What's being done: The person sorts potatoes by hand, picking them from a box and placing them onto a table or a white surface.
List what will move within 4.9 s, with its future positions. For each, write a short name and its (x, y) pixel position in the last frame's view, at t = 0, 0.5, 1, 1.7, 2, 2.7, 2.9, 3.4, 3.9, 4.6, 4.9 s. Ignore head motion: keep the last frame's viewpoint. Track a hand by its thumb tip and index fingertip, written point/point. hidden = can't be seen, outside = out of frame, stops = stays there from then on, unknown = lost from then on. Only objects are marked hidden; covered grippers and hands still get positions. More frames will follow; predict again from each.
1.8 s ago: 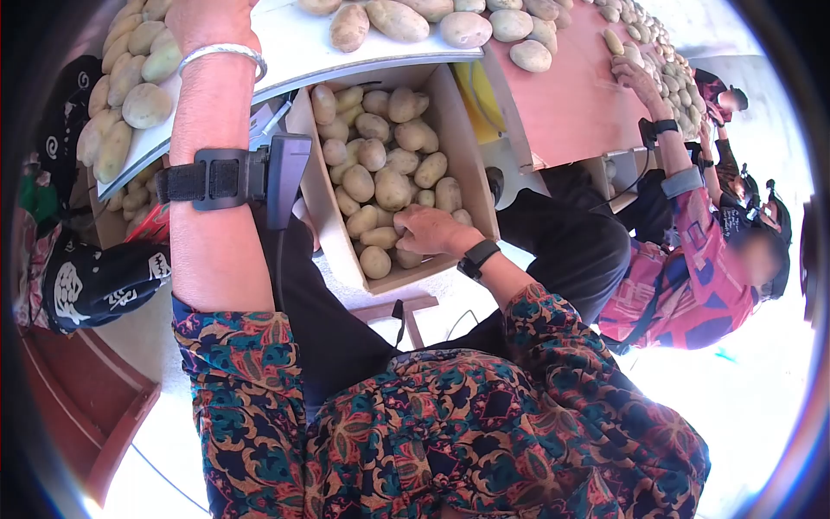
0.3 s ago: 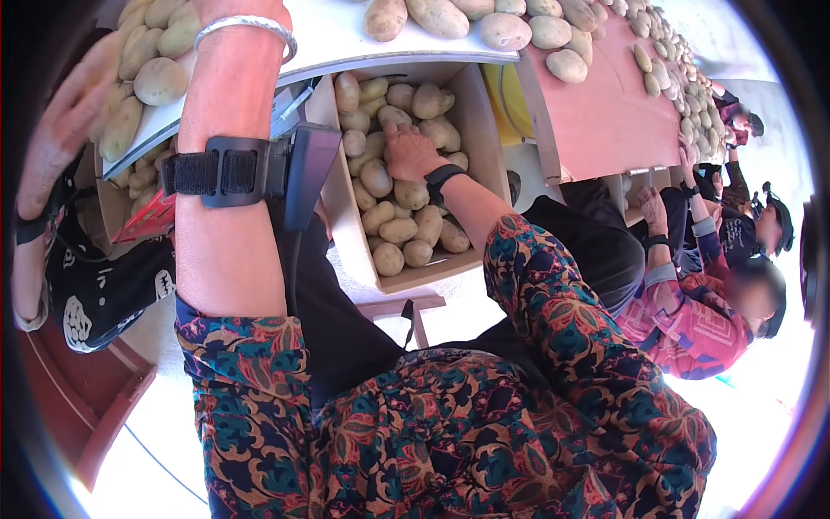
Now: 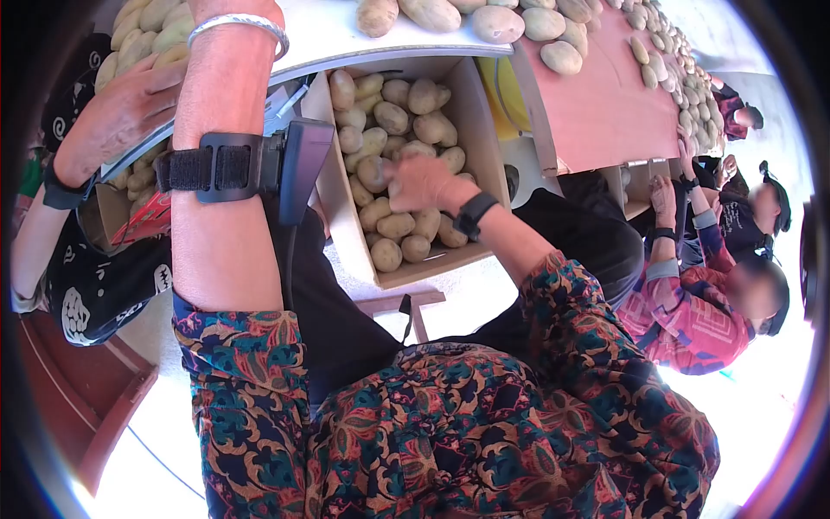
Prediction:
pale oblong potato: hidden hidden (417, 177) (457, 59) outside hidden hidden hidden hidden hidden hidden
round pinkish potato: hidden hidden hidden (458, 135) outside outside outside outside stops
right hand: (400, 193)/(396, 178) (405, 222)/(401, 216) (411, 226)/(407, 217) (451, 83)/(428, 78) outside outside outside (496, 53)/(477, 53) (422, 193)/(421, 174) (369, 153)/(369, 132) (357, 136)/(361, 125)

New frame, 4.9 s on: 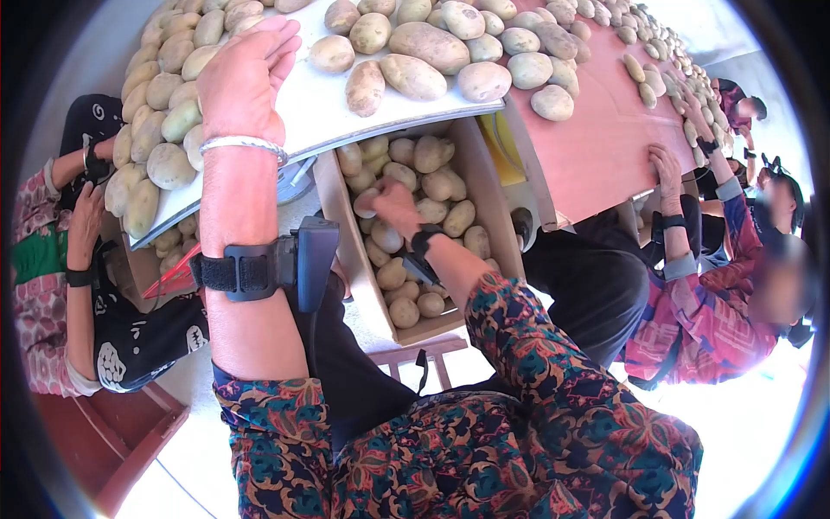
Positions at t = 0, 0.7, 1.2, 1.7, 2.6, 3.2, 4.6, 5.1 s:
round tan potato: hidden (423, 149) (409, 176) (445, 117) outside outside stops
purplish oval potato: hidden hidden (447, 206) (495, 175) (479, 36) outside hidden hidden
left hand: (271, 27)/(276, 23) (290, 24)/(294, 18) (301, 22)/(308, 17) (443, 83)/(434, 88) (352, 33)/(349, 30) (341, 30)/(345, 28) (399, 167)/(401, 151) (351, 176)/(355, 152)
right hand: (368, 201)/(371, 189) (418, 161)/(429, 141) (429, 173)/(404, 169) (491, 79)/(431, 109) outside outside (649, 63)/(643, 45) (663, 101)/(663, 82)

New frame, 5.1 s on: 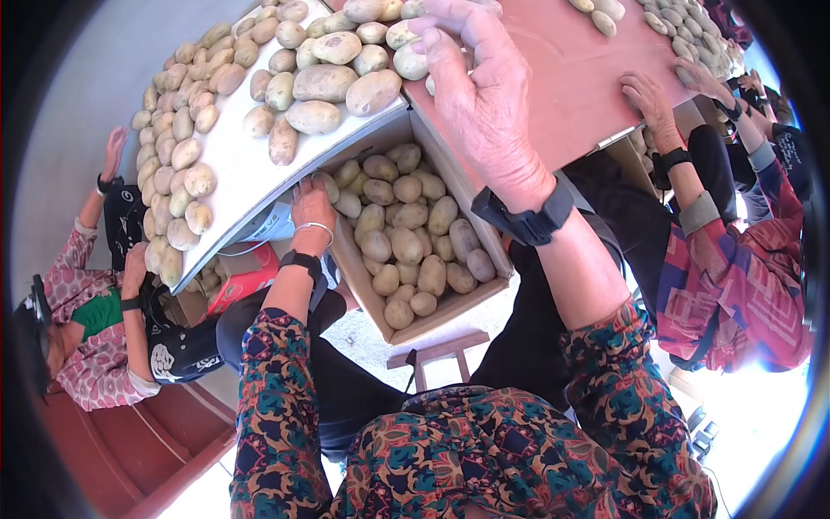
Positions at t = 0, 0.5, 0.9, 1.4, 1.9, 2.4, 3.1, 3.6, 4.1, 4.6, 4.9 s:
yellowish oblong potato: (324, 186) (331, 188) (336, 189) (322, 150) (245, 54) (260, 60) hidden hidden hidden hidden hidden
left hand: (322, 204)/(321, 183) (332, 191)/(323, 168) (355, 219)/(344, 193) (326, 153)/(320, 134) (249, 53)/(232, 56) (257, 70)/(246, 56) (320, 92)/(325, 81) (386, 248)/(372, 233) (427, 250)/(384, 243) stops
right hand: (437, 21)/outside (497, 27)/(489, 1) (493, 25)/outside (475, 28)/(465, 7) (455, 36)/(449, 17) (449, 47)/(438, 26) (484, 24)/(470, 8) (498, 29)/(481, 17) (468, 22)/(464, 17) (465, 27)/(455, 25) (473, 24)/(466, 21)

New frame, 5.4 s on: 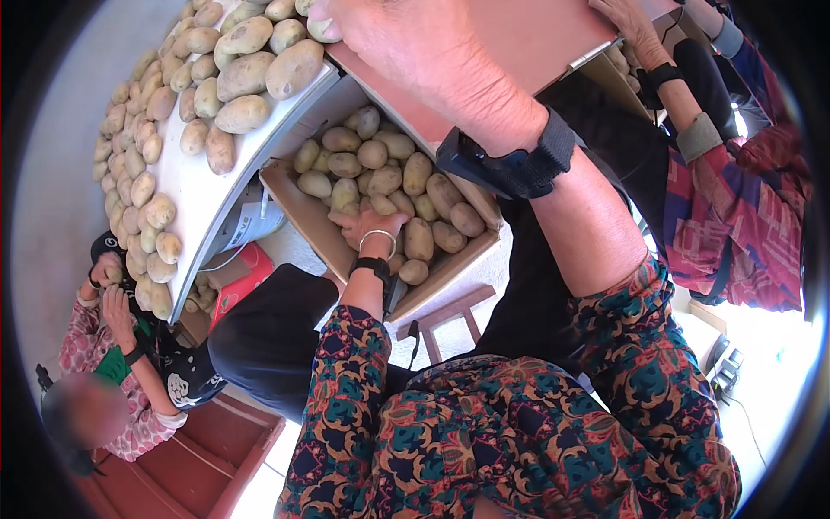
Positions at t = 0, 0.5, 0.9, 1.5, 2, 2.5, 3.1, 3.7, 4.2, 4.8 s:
large pale yellow potato: hidden (369, 212) (347, 222) (263, 231) (147, 175) (200, 189) (197, 198) stops
large pinkish tan potato: (381, 206) (377, 204) (371, 200) (289, 177) (282, 155) (270, 165) (216, 213) (171, 256) (176, 260) hidden
left hand: (405, 216)/(367, 203) (383, 218)/(367, 205) (346, 251)/(346, 199) (258, 301)/(241, 190) (141, 169)/(135, 169) (195, 192)/(180, 192) (237, 210)/(197, 170) (162, 246)/(166, 236) (190, 230)/(172, 225) (203, 213)/(166, 217)
right hand: outside outside outside/(330, 3) (304, 173)/(284, 133) (286, 117)/(273, 95) (275, 124)/(266, 101) (243, 208)/(218, 143) (236, 243)/(215, 185) (230, 228)/(216, 170) (244, 192)/(230, 151)

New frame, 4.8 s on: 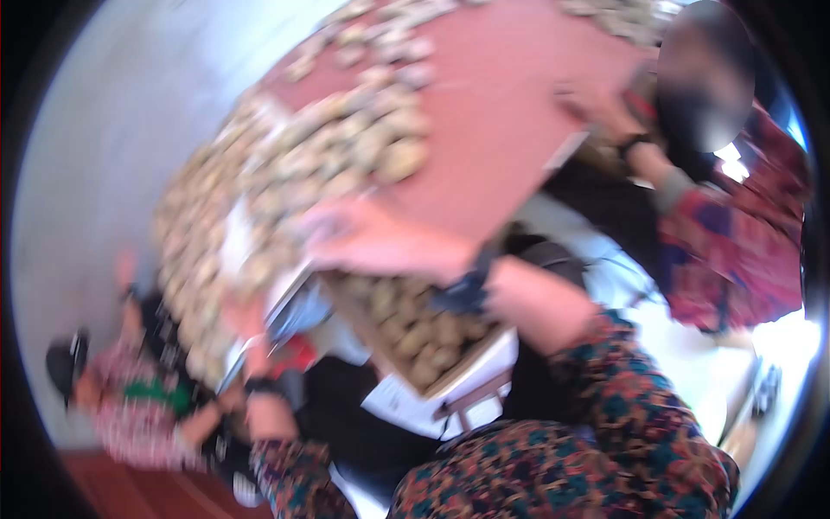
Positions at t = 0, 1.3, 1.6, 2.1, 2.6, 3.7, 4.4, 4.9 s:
greenish yellow potato: hidden hidden hidden hidden (401, 261) (401, 284) (326, 257) (240, 253)
round pale potato: hidden hidden hidden hidden hidden (383, 301) (348, 203) (336, 199)
left hand: (261, 292)/(228, 287) (373, 319)/(377, 303) (364, 297)/(350, 282) (365, 274)/(345, 259) (403, 263)/(390, 249) (429, 286)/(415, 281) (329, 260)/(314, 232) (217, 252)/(211, 247)
right hand: (311, 255)/(302, 232) (401, 108)/(393, 100) (409, 115)/(389, 108) (380, 107)/(372, 105) (367, 118)/(359, 118) (376, 147)/(370, 144) (319, 196)/(325, 204) (301, 186)/(309, 193)

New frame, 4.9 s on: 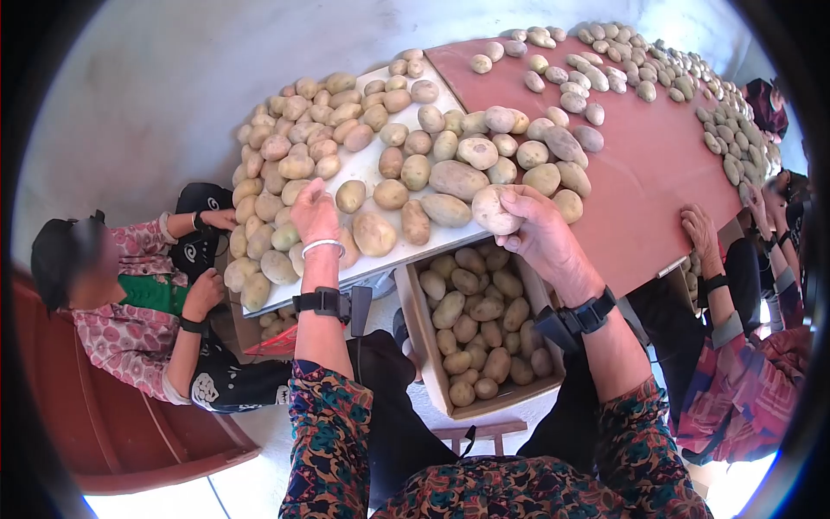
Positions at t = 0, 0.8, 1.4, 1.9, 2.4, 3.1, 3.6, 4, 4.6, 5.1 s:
round pale potato: (497, 209) (369, 151) (392, 160) (392, 160) (392, 160) (392, 160) hidden hidden hidden hidden
pale oval potato: hidden hidden hidden hidden (487, 331) (459, 332) (389, 159) (363, 169) hidden hidden
left hand: (328, 189)/(320, 179) (206, 248)/(200, 239) (201, 247)/(197, 232) (205, 237)/(195, 225) (231, 237)/(221, 228) (218, 231)/(206, 219) (216, 229)/(210, 218) (213, 232)/(206, 219) (224, 209)/(222, 201) (235, 216)/(224, 223)
right hand: (508, 193)/(496, 198) (345, 147)/(365, 143) (444, 280)/(447, 279) (507, 292)/(513, 276) (484, 355)/(495, 348) (456, 319)/(456, 328) (396, 160)/(398, 154) (470, 265)/(468, 268) (531, 347)/(533, 344) (513, 352)/(522, 344)

